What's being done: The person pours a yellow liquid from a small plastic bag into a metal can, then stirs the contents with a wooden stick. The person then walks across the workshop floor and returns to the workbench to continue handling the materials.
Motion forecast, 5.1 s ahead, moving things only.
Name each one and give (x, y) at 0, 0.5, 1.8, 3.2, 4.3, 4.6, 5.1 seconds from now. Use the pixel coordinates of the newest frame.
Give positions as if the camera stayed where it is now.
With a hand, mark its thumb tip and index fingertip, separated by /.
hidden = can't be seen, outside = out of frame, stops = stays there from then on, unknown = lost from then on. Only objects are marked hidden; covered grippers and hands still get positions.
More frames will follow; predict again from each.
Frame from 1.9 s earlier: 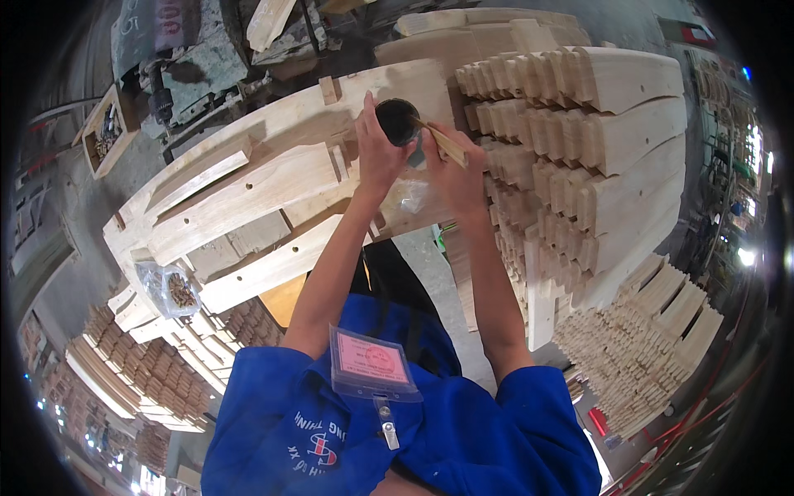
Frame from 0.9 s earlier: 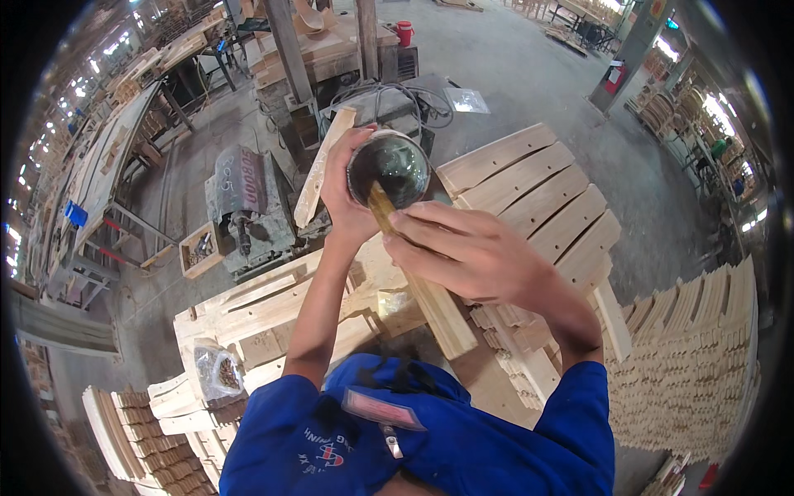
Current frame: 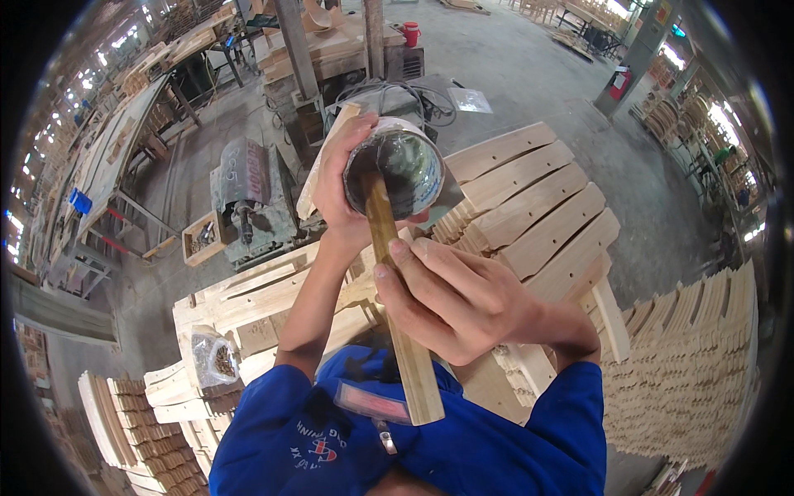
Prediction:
metal can: (395, 167) (378, 168) (347, 167) (352, 178) (337, 169) (329, 169) (327, 176)
flat wooden stirring stick: (401, 298) (408, 294) (394, 275) (411, 263) (340, 289) (347, 304) (376, 287)
left hand: (430, 207)/(363, 130) (418, 198)/(348, 128) (391, 186)/(307, 136) (403, 204)/(310, 151) (394, 180)/(293, 140) (391, 180)/(280, 145) (381, 188)/(275, 157)
right hand: (404, 279)/(395, 266) (401, 277)/(397, 261) (379, 252)/(380, 236) (396, 255)/(401, 240) (351, 287)/(347, 255) (351, 286)/(345, 268) (356, 271)/(353, 251)

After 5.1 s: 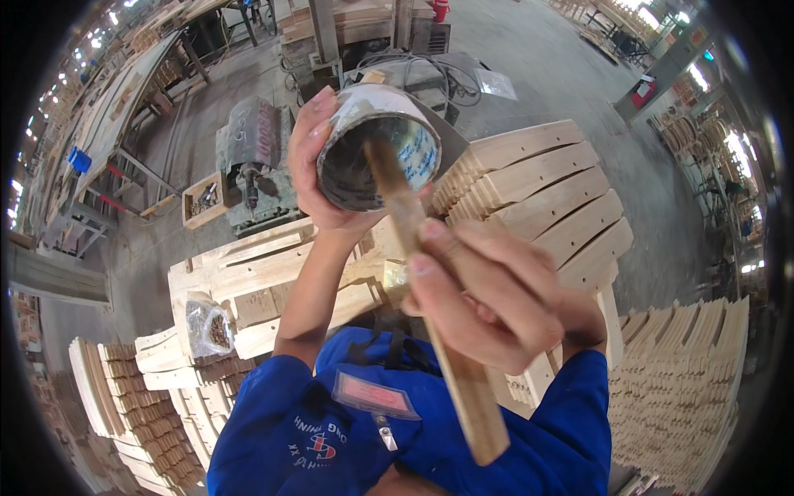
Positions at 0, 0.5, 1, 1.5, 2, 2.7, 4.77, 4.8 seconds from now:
metal can: (378, 153) (380, 143) (392, 144) (398, 158) (397, 174) (401, 180) (399, 218) (399, 218)
flat wooden stirring stick: (437, 300) (440, 281) (417, 308) (463, 285) (467, 290) (462, 234) (427, 245) (427, 246)
left hand: (434, 174)/(319, 121) (436, 172)/(321, 116) (449, 176)/(335, 112) (441, 178)/(353, 131) (444, 190)/(367, 162) (427, 197)/(404, 185) (405, 282)/(388, 250) (406, 288)/(394, 254)
right hand: (411, 276)/(417, 256) (416, 255)/(431, 236) (401, 282)/(403, 260) (438, 270)/(459, 244) (441, 275)/(462, 252) (476, 229)/(462, 220) (435, 243)/(430, 245) (435, 244)/(430, 246)

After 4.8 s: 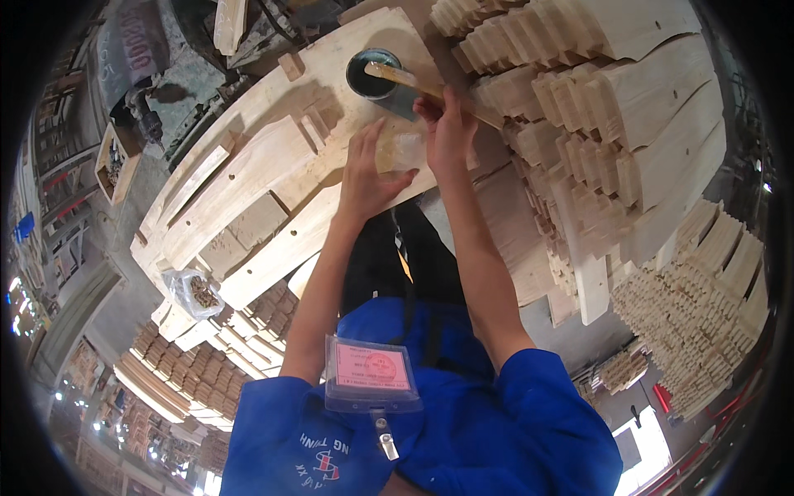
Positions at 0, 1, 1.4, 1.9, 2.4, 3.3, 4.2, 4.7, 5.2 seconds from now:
flat wooden stirring stick: (434, 91) (434, 86) (458, 103) (474, 115) (420, 187) (483, 75) (426, 68) stops
small plastic bag of yellow liquid: (403, 150) (360, 120) (349, 93) (358, 93) (356, 79) (346, 99) (377, 153) (383, 178) (393, 215)
left hand: (412, 168)/(378, 118) (397, 120)/(374, 106) (386, 98)/(360, 78) (394, 96)/(364, 76) (394, 83)/(353, 77) (372, 96)/(344, 91) (402, 165)/(381, 134) (362, 156)/(369, 145) (386, 197)/(387, 175)
right hand: (448, 88)/(439, 88) (457, 84)/(445, 84) (482, 94)/(462, 94) (440, 106)/(435, 91) (417, 190)/(391, 148) (474, 70)/(466, 62) (415, 130)/(405, 139) (407, 149)/(397, 154) (384, 168)/(381, 196)

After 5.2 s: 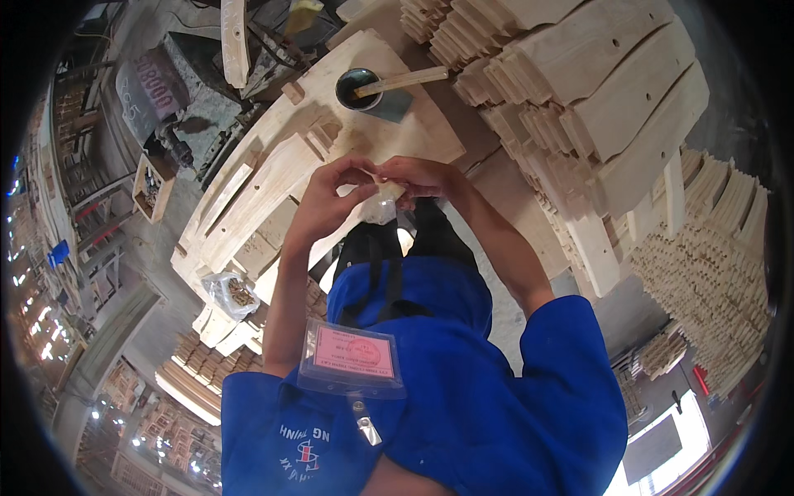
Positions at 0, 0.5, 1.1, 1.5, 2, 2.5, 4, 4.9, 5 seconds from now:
small plastic bag of yellow liquid: (381, 202) (371, 220) (368, 173) (350, 189) (347, 200) (329, 209) (325, 199) (333, 192) (334, 192)
left hand: (375, 189)/(375, 172) (374, 213)/(380, 201) (347, 190)/(352, 184) (331, 187)/(330, 186) (331, 199)/(325, 199) (346, 236)/(320, 193) (327, 212)/(320, 195) (342, 195)/(331, 180) (341, 194)/(331, 180)
right hand: (377, 167)/(378, 191) (352, 175)/(338, 180) (360, 156)/(356, 164) (389, 132)/(385, 135) (366, 175)/(352, 191) (339, 188)/(329, 201) (319, 193)/(322, 202) (321, 190)/(332, 192) (324, 195)/(332, 189)

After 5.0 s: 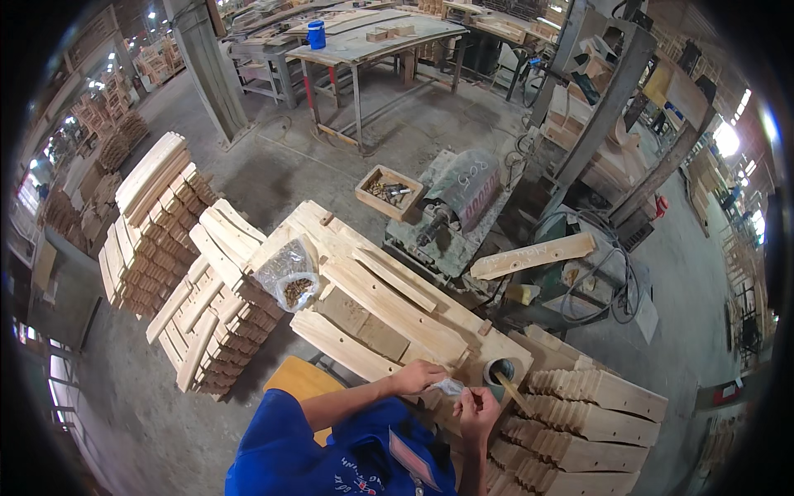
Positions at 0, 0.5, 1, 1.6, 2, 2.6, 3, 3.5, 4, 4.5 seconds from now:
metal can: (500, 376) (500, 376) (500, 376) (500, 376) (496, 375) (488, 395) (469, 426) (455, 480) outside outside
flat wooden stirring stick: (515, 394) (515, 394) (515, 394) (515, 394) (509, 395) (498, 417) (474, 451) outside outside outside
small plastic bag of yellow liquid: (448, 387) (438, 394) (432, 395) (424, 370) (418, 366) (426, 357) (429, 364) hidden hidden hidden
left hand: (436, 387)/(446, 379) (436, 397)/(446, 385) (430, 397)/(437, 389) (417, 372)/(430, 364) (418, 372)/(423, 360) (428, 365)/(431, 344) (454, 406)/(454, 385) (461, 459)/(460, 459) outside outside
right hand: (466, 391)/(467, 392) (441, 396)/(446, 385) (439, 395)/(445, 385) (478, 413)/(492, 408) (475, 397)/(506, 391) (458, 409)/(490, 410) (434, 433)/(466, 438) (420, 477)/(434, 488) outside outside

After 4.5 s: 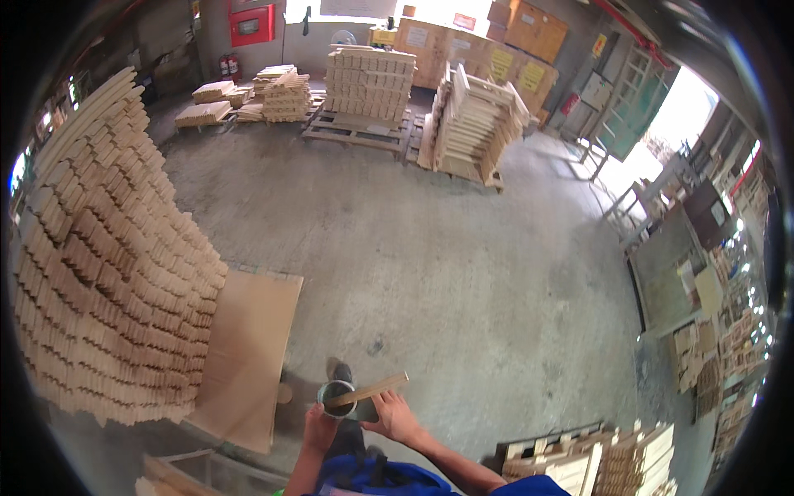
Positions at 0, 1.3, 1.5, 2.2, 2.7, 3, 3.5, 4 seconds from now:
metal can: (339, 399) (249, 128) (225, 123) (119, 153) (72, 204) (52, 238) hidden hidden
flat wooden stirring stick: (368, 391) (254, 114) (230, 110) (121, 143) (71, 195) (51, 229) hidden hidden
left hand: (321, 402)/(334, 394) (224, 221)/(232, 224) (207, 200)/(212, 202) (123, 209)/(126, 213) (106, 263)/(110, 263) (64, 292)/(68, 295) (75, 350)/(76, 347) (76, 438)/(80, 441)
right hand: (364, 423)/(371, 392) (266, 139)/(262, 131) (239, 133)/(236, 128) (131, 155)/(126, 155) (82, 201)/(77, 204) (61, 234)/(57, 237) unknown

